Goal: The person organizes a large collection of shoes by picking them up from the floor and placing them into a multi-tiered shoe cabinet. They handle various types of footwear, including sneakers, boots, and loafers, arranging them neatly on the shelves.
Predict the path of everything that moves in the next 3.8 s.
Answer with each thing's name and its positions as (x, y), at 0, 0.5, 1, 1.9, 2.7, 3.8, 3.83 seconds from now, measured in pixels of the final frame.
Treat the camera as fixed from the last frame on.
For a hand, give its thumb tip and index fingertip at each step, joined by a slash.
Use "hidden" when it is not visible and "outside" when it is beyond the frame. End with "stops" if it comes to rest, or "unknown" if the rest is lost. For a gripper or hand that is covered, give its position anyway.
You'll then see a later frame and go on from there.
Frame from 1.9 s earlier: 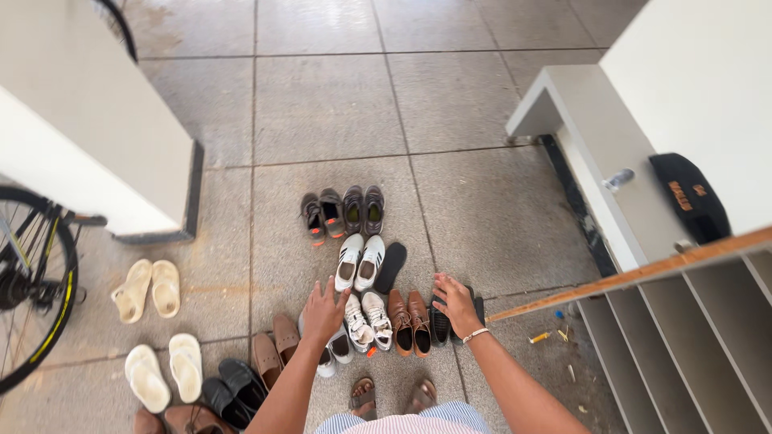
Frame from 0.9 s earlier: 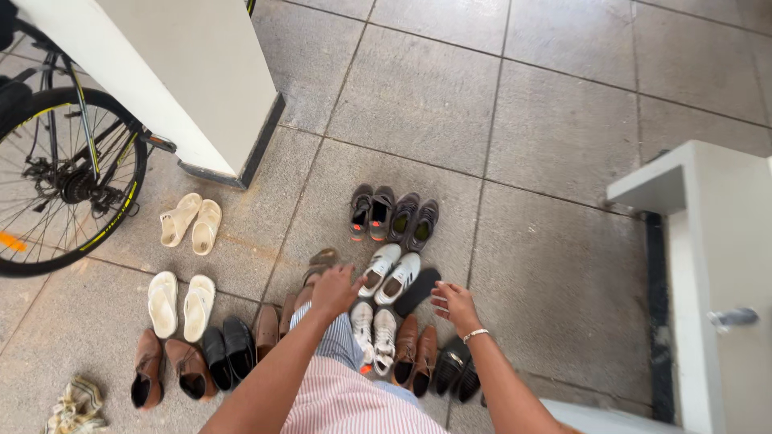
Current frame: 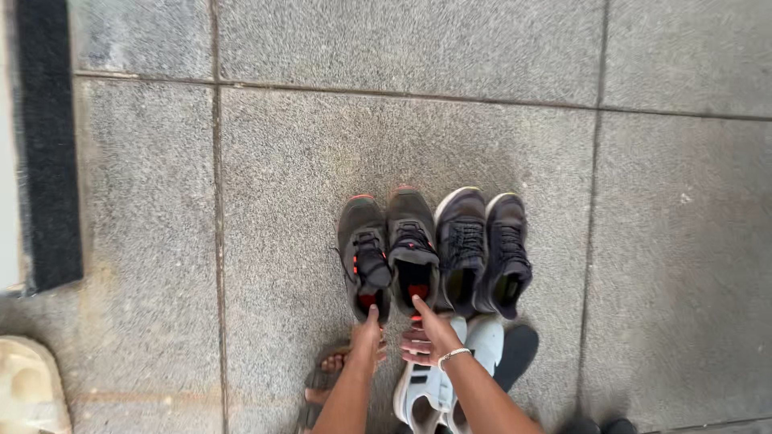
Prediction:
gray sneaker with orange accents: (364, 256) (330, 284) (498, 330) outside outside outside outside
gray sneaker with orange accents: (413, 247) (422, 277) outside outside outside outside outside
left hand: (374, 306)/(377, 327) (343, 352)/(347, 355) outside outside outside outside outside
right hand: (415, 296)/(410, 319) (447, 337)/(425, 359) outside outside outside outside outside

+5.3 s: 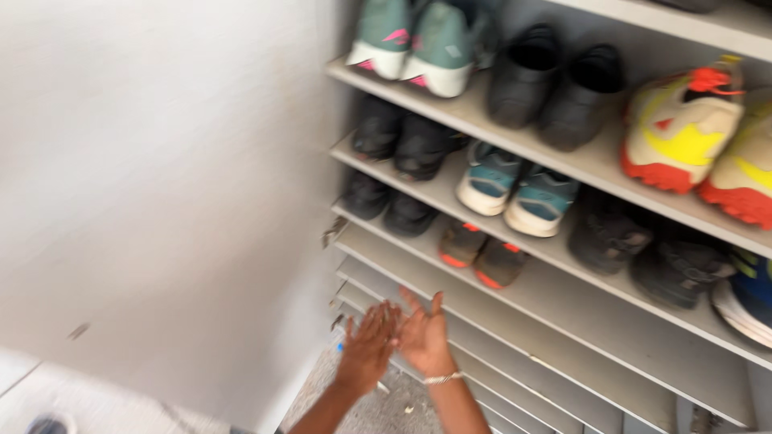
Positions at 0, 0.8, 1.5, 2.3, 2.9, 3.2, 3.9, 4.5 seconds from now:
left hand: (399, 343)/(392, 309) outside outside outside outside outside outside outside
right hand: (441, 294)/(398, 289) outside outside outside outside outside outside outside

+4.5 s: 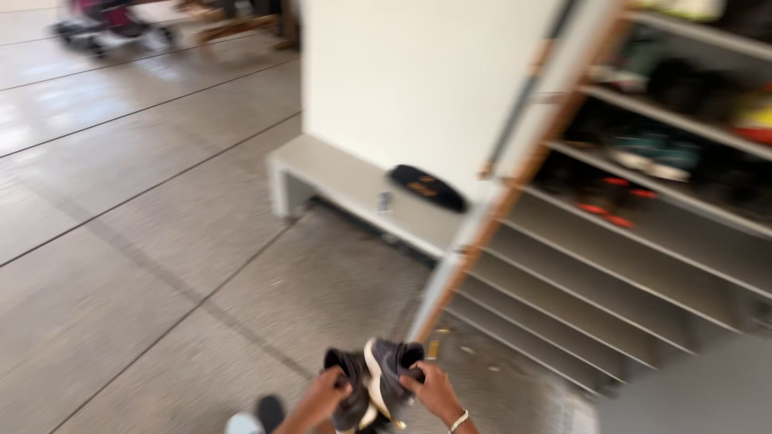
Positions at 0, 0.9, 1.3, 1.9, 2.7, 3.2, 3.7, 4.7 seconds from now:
dark purple sneaker with white sole: (347, 386) (614, 287) (657, 220) (656, 206) (645, 210) (641, 210) (652, 199) hidden
dark purple sneaker with white sole: (390, 375) (671, 315) (705, 248) (697, 223) (680, 215) (672, 217) (688, 209) hidden
left hand: (351, 386)/(346, 381) (611, 307)/(611, 299) (655, 248)/(653, 242) (659, 219)/(658, 214) (644, 215)/(647, 199) (641, 217)/(644, 196) (615, 237)/(613, 210) outside
right hand: (401, 379)/(410, 370) (668, 346)/(678, 335) (699, 278)/(708, 268) (690, 236)/(696, 227) (677, 220)/(692, 211) (669, 221)/(690, 209) (650, 229)/(682, 217) (477, 369)/(466, 336)

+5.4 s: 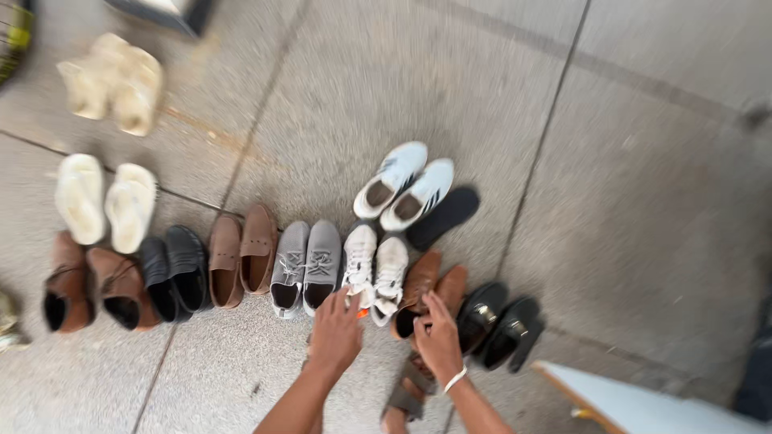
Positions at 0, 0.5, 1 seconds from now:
white sneaker with black stripes: (390, 180) (405, 193) (386, 202)
white sneaker with black stripes: (417, 194) (432, 211) (430, 224)
left hand: (360, 328)/(355, 295) (373, 242)/(374, 237) (377, 243)/(379, 238)
right hand: (418, 322)/(425, 297) (396, 253)/(400, 244) (409, 241)/(434, 240)

